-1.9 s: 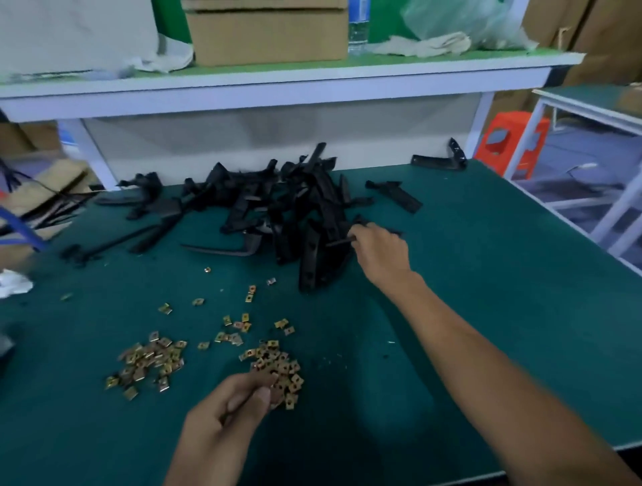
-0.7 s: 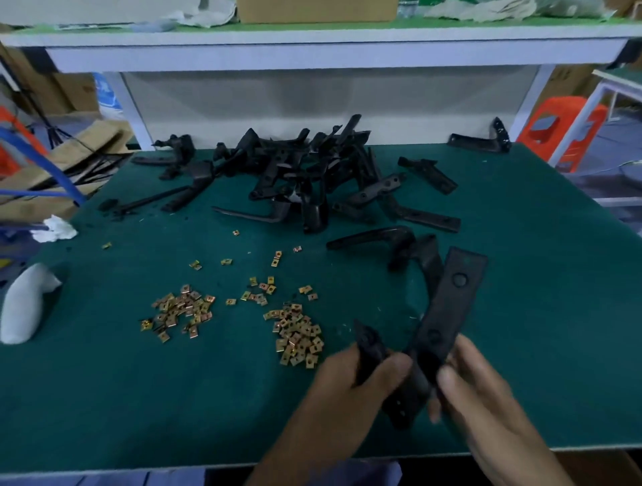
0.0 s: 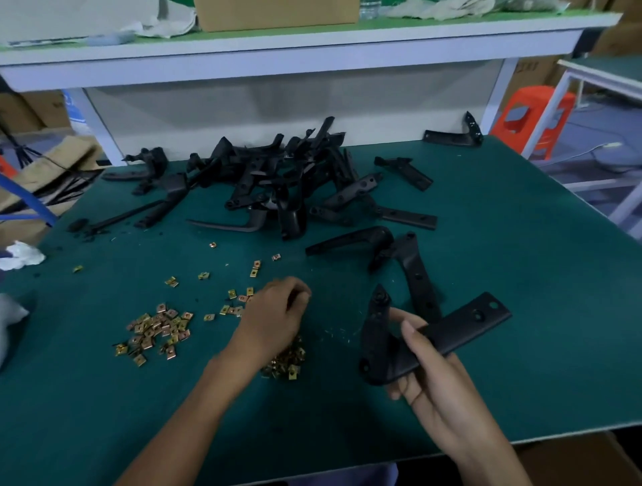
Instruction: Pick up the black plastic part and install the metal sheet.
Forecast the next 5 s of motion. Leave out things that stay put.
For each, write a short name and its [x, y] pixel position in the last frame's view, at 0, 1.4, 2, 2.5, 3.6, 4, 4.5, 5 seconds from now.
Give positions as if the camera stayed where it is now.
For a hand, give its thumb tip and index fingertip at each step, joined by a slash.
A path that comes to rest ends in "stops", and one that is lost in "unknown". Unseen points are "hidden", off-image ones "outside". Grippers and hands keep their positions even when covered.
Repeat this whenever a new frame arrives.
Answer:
black L-shaped plastic part: [426, 343] [430, 340] [432, 334] [347, 297] [386, 309] [392, 305] [391, 313] [421, 340]
small brass metal clip: hidden [360, 349] [367, 365] hidden [329, 322] [338, 328] [340, 347] [369, 382]
small brass metal clip: hidden hidden hidden [321, 296] [320, 302] [320, 305] [319, 304] [350, 336]
left hand: [303, 293]/[311, 298] [350, 345]/[360, 340] [277, 268]/[286, 272] [311, 291]/[321, 284] [291, 313]/[300, 304] [311, 313]/[318, 291] [315, 306]/[316, 295] [356, 340]/[344, 309]
right hand: [401, 328]/[378, 314] [377, 340]/[394, 335] [390, 317]/[395, 343] [313, 298]/[326, 321] [340, 316]/[359, 307] [348, 325]/[362, 301] [345, 325]/[360, 313] [370, 351]/[396, 348]

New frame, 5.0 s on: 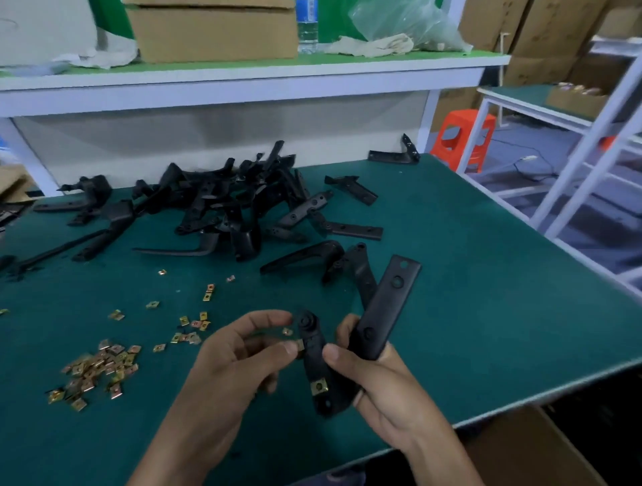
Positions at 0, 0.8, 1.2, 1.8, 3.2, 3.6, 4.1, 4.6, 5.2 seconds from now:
black L-shaped plastic part: [363, 341] [495, 452] [449, 408] [404, 383] [385, 386] [377, 386] [366, 377] [393, 363] [397, 354]
small brass metal clip: [319, 387] outside [394, 447] [344, 420] [340, 448] [325, 445] [305, 435] [338, 400] [344, 386]
small brass metal clip: [299, 346] [425, 448] [375, 391] [326, 391] [313, 399] [305, 390] [287, 383] hidden hidden
left hand: [304, 349]/[293, 320] [431, 462]/[422, 399] [378, 407]/[372, 392] [328, 391]/[324, 376] [313, 398]/[303, 382] [306, 396]/[294, 376] [298, 401]/[289, 382] [154, 345]/[169, 314] [290, 323]/[293, 318]
right hand: [317, 357]/[343, 351] [450, 457]/[459, 457] [409, 413]/[426, 414] [355, 393]/[381, 393] [340, 406]/[376, 405] [328, 404]/[362, 403] [311, 389]/[340, 389] [349, 364]/[377, 371] [360, 349]/[383, 367]

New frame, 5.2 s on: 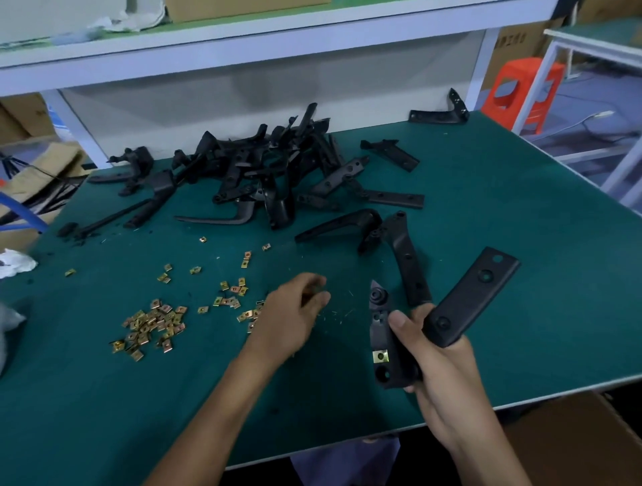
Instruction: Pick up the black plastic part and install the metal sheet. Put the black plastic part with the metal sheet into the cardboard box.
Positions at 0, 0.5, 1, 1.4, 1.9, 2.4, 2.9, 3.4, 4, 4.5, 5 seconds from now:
black L-shaped plastic part: [439, 327] [422, 321] [412, 327] [400, 333] [402, 339] [580, 466] hidden hidden hidden hidden hidden
black L-shaped plastic part: [403, 253] [403, 253] [403, 253] [403, 253] [403, 253] [403, 253] [403, 253] [404, 264] [422, 272] [369, 286] [370, 286]
small brass metal clip: [380, 357] [366, 356] [357, 369] [359, 391] hidden hidden hidden hidden hidden hidden hidden
small brass metal clip: hidden hidden [336, 325] [333, 344] hidden hidden hidden hidden hidden hidden hidden
left hand: [324, 291]/[327, 286] [328, 327]/[335, 301] [335, 333]/[334, 314] [342, 359]/[340, 321] [350, 332]/[346, 317] [440, 412]/[427, 392] [332, 354]/[339, 351] [276, 333]/[281, 322] [299, 334]/[292, 332] [277, 311]/[278, 310] [295, 309]/[302, 295]
right hand: [398, 320]/[422, 340] [375, 311]/[403, 331] [354, 320]/[392, 339] [355, 343]/[386, 349] [373, 328]/[366, 338] [531, 420]/[514, 419] [495, 295]/[485, 279] [409, 284]/[401, 277] [396, 272]/[410, 280] [347, 279]/[347, 280] [327, 296]/[326, 269]

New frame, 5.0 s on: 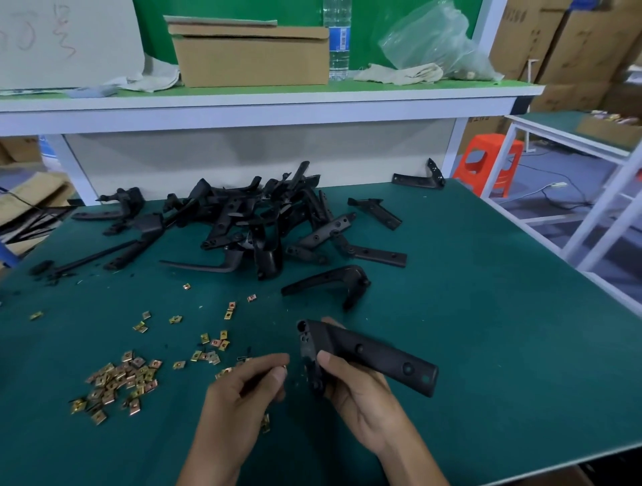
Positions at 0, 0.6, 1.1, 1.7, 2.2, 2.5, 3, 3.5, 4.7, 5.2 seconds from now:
black L-shaped plastic part: [356, 349] [360, 353] [363, 355] [354, 357] [369, 354] [363, 354] [361, 354] [362, 353] hidden hidden
small brass metal clip: [285, 367] [308, 380] [314, 380] [318, 374] [326, 364] [322, 373] [323, 376] [322, 372] hidden hidden
left hand: [279, 370]/[288, 357] [305, 381]/[312, 372] [308, 381]/[308, 367] [314, 378]/[312, 362] [251, 355]/[253, 355] [273, 342]/[283, 338] [290, 342]/[290, 331] [300, 341]/[302, 331] [366, 410]/[380, 401] [251, 378]/[261, 371]
right hand: [313, 359]/[313, 328] [317, 353]/[302, 351] [331, 351]/[313, 351] [312, 362]/[293, 359] [332, 349]/[320, 343] [327, 353]/[315, 352] [326, 357]/[311, 355] [326, 351]/[309, 342] outside [335, 282]/[336, 259]

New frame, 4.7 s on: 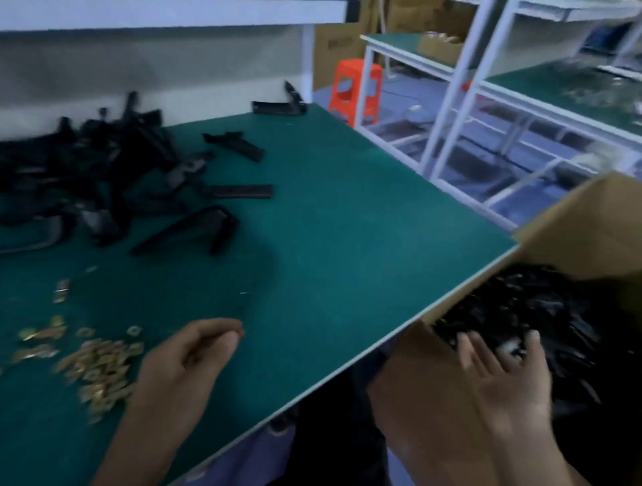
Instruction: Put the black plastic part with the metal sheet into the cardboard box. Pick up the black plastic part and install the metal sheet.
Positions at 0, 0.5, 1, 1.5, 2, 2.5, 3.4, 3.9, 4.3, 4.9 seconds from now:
black L-shaped plastic part: [196, 221] [190, 224] [246, 228] [260, 283] [254, 292] [279, 307] [246, 295] [235, 287] [236, 296] [238, 302]
small brass metal clip: hidden hidden hidden [155, 320] [165, 334] [223, 337] [214, 349] [168, 328] [166, 344] [177, 357]
small brass metal clip: hidden hidden hidden hidden hidden hidden [106, 320] [105, 320] [118, 312] [128, 331]
left hand: [233, 340]/[242, 326] [92, 355]/[105, 344] [136, 323]/[135, 320] [154, 326]/[160, 297] [165, 340]/[148, 326] [143, 360]/[151, 356] [95, 327]/[98, 317] [104, 328]/[106, 319] [119, 317]/[136, 312] [137, 335]/[136, 345]
right hand: [520, 330]/[483, 337] [191, 227]/[189, 201] [214, 214]/[197, 214] [196, 292]/[207, 262] [177, 313]/[195, 267] [226, 320]/[227, 297] [208, 282]/[198, 303] [180, 271]/[180, 278] [159, 312]/[185, 282] [157, 327]/[182, 300]

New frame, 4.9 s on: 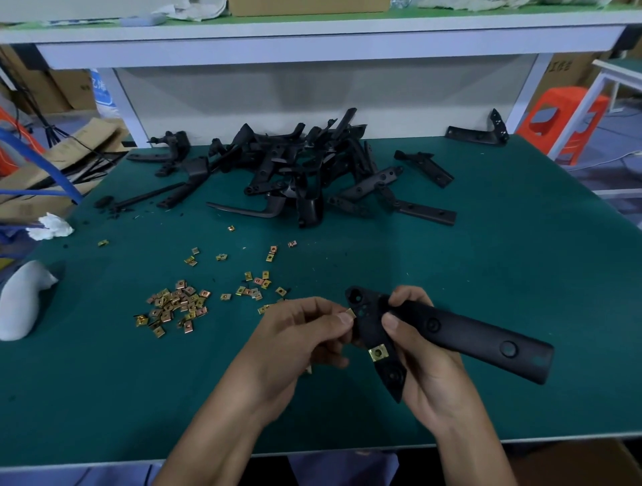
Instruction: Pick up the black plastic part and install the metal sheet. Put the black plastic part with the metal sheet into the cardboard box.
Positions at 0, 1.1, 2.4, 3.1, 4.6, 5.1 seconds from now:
black L-shaped plastic part: [437, 327] [501, 457] hidden hidden hidden hidden
black L-shaped plastic part: [417, 210] [417, 210] [393, 214] [451, 378] [373, 294] [444, 302]
small brass metal clip: hidden hidden hidden hidden [281, 263] [359, 318]
left hand: [352, 319]/[358, 329] [440, 395]/[445, 413] [302, 324]/[317, 323] [352, 335]/[348, 373] [273, 266]/[281, 266] [353, 320]/[362, 316]
right hand: [375, 320]/[388, 304] [462, 416]/[463, 388] [381, 220]/[383, 203] [401, 345]/[389, 325] [331, 284]/[331, 281] [385, 284]/[394, 280]

